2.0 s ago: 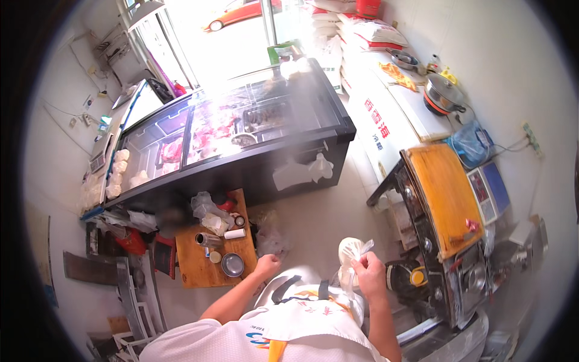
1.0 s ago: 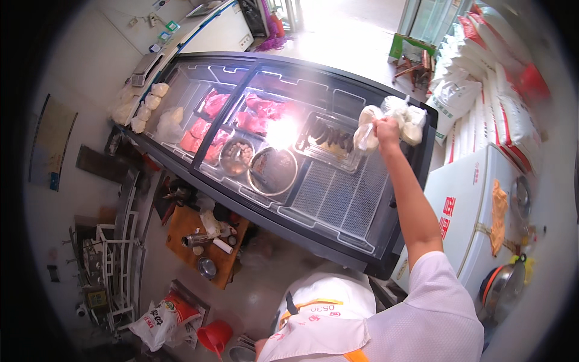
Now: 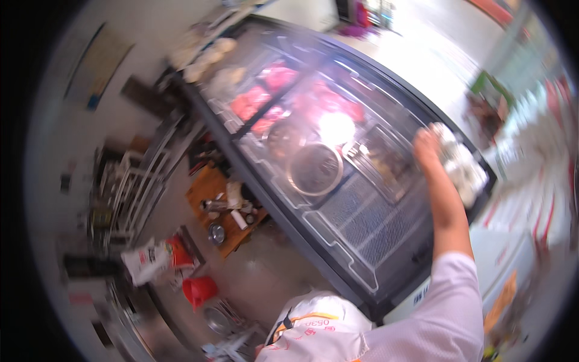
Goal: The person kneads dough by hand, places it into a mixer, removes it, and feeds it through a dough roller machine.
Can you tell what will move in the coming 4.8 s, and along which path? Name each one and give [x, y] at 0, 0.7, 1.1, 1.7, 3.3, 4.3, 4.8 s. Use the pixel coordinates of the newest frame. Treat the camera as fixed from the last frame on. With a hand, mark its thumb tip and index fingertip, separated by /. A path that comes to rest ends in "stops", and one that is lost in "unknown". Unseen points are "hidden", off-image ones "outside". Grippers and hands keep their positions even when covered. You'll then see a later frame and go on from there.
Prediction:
left hand: [267, 333]/[268, 335] [278, 328]/[279, 329] [253, 325]/[253, 325] [197, 292]/[196, 291] [143, 239]/[144, 239] [139, 260]/[141, 259] [144, 300]/[144, 299]
right hand: [421, 137]/[423, 133] [262, 277]/[258, 267] [239, 268]/[241, 265] [175, 247]/[180, 249] [116, 210]/[117, 210] [115, 267]/[116, 266] [128, 305]/[129, 305]

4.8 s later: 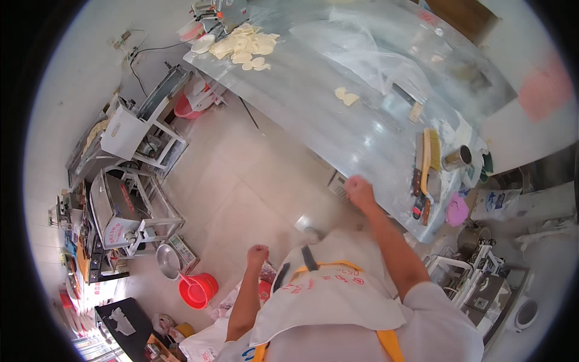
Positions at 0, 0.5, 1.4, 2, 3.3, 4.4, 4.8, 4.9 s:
pile of dough sheet scraps: [242, 43] [242, 43] [242, 43] [246, 44] [252, 24] [252, 27] [248, 48] [247, 49]
small flat dough pieces: [346, 96] [346, 94] [253, 62] hidden hidden hidden hidden hidden
left hand: [268, 250]/[269, 251] [224, 243]/[224, 247] [216, 70]/[215, 63] [234, 54]/[235, 46] [242, 29]/[248, 20] [247, 36]/[251, 33] [236, 55]/[235, 47] [231, 50]/[227, 44]
right hand: [351, 184]/[351, 184] [343, 94]/[352, 96] [254, 62]/[257, 59] [243, 39]/[251, 31] [264, 29]/[270, 31] [260, 28]/[267, 33] [261, 48]/[270, 45] [260, 49]/[271, 45]

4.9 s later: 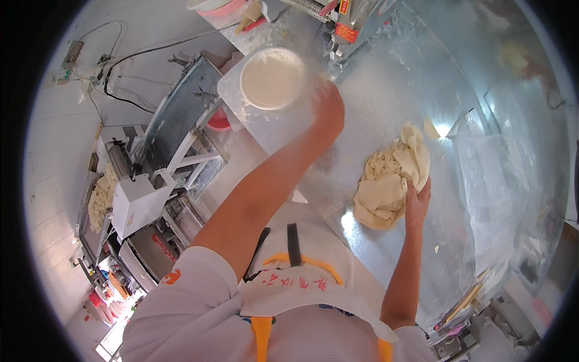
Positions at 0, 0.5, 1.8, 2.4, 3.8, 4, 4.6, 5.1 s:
pile of dough sheet scraps: [391, 179] [394, 180] hidden hidden [382, 192] stops
strip of dough: [318, 83] [378, 157] hidden hidden hidden hidden hidden hidden
metal mixer lid: hidden hidden [138, 287] [139, 282] [229, 271] [333, 268] [404, 271] [414, 259]
left hand: [333, 105]/[326, 84] [366, 162]/[371, 153] [231, 294]/[231, 292] [216, 309]/[218, 307] [206, 285]/[209, 284] [209, 279]/[212, 278] [203, 266]/[205, 265] [215, 269]/[216, 270]
right hand: [410, 183]/[425, 171] [411, 182]/[428, 175] [178, 272]/[179, 263] [145, 263]/[150, 254] [298, 282]/[304, 276] [371, 289]/[374, 284] [413, 290]/[414, 286] [418, 281]/[414, 278]

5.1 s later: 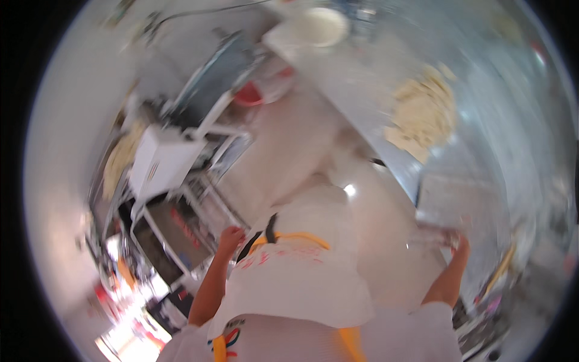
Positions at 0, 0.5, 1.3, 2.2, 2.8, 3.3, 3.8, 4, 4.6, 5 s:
large heap of dough scraps: [122, 158] [122, 158] [122, 158] [115, 171] [119, 168] [116, 175] [111, 181] stops
left hand: [247, 230]/[248, 233] [246, 257]/[246, 254] [182, 278]/[191, 280] [183, 281]/[190, 282] [187, 282]/[196, 285] [192, 283]/[200, 286] [181, 280]/[186, 282] stops
right hand: [462, 233]/[458, 231] [353, 165]/[351, 157] [143, 223]/[140, 223] [101, 169]/[100, 161] [121, 170]/[111, 162] [114, 167]/[107, 166] [154, 236]/[153, 234] unknown

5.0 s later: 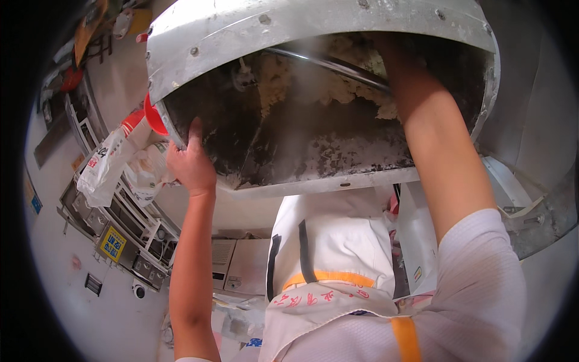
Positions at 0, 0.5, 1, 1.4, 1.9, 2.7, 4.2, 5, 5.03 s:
handful of crumbly dough: hidden hidden hidden hidden [370, 65] [514, 295] hidden hidden hidden
left hand: [195, 120]/[195, 121] [197, 121]/[195, 123] [194, 121]/[192, 120] [197, 123]/[194, 123] [199, 117]/[194, 116] [198, 98]/[195, 100] [339, 299]/[353, 293] [317, 307]/[327, 313] [317, 306]/[326, 313]

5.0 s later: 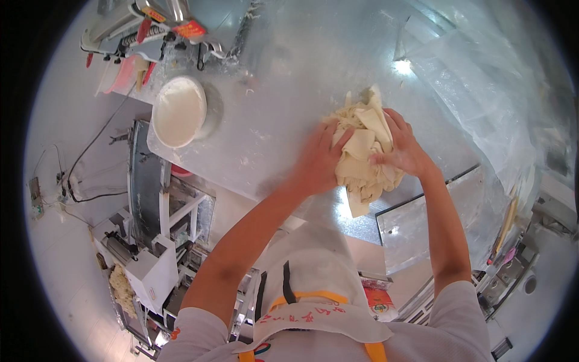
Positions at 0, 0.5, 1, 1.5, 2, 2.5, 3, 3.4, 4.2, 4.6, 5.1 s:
pile of dough sheet scraps: [364, 150] [397, 143] [158, 261] [141, 349] [175, 354] [191, 328] hidden hidden hidden hidden hidden
small bunch of dough bits: hidden hidden [392, 193] [392, 193] [392, 193] [392, 193] [392, 193] [392, 193] [384, 155] [386, 136] [384, 121]
left hand: [349, 172]/[351, 127] [393, 163]/[376, 118] [188, 306]/[114, 252] [150, 351]/[141, 353] [181, 354]/[176, 359] [213, 330]/[212, 330] [212, 314]/[210, 312] [223, 303]/[222, 300] [241, 295]/[239, 291] [244, 301]/[242, 298] [252, 307]/[250, 305]
right hand: [371, 155]/[379, 115] [408, 126]/[397, 98] [119, 264]/[125, 126] outside/[126, 345] [175, 357]/[167, 353] [190, 323]/[187, 321] [202, 299]/[198, 294] [348, 206]/[375, 194] [378, 159]/[390, 153] [371, 122]/[384, 109] [388, 92]/[396, 90]

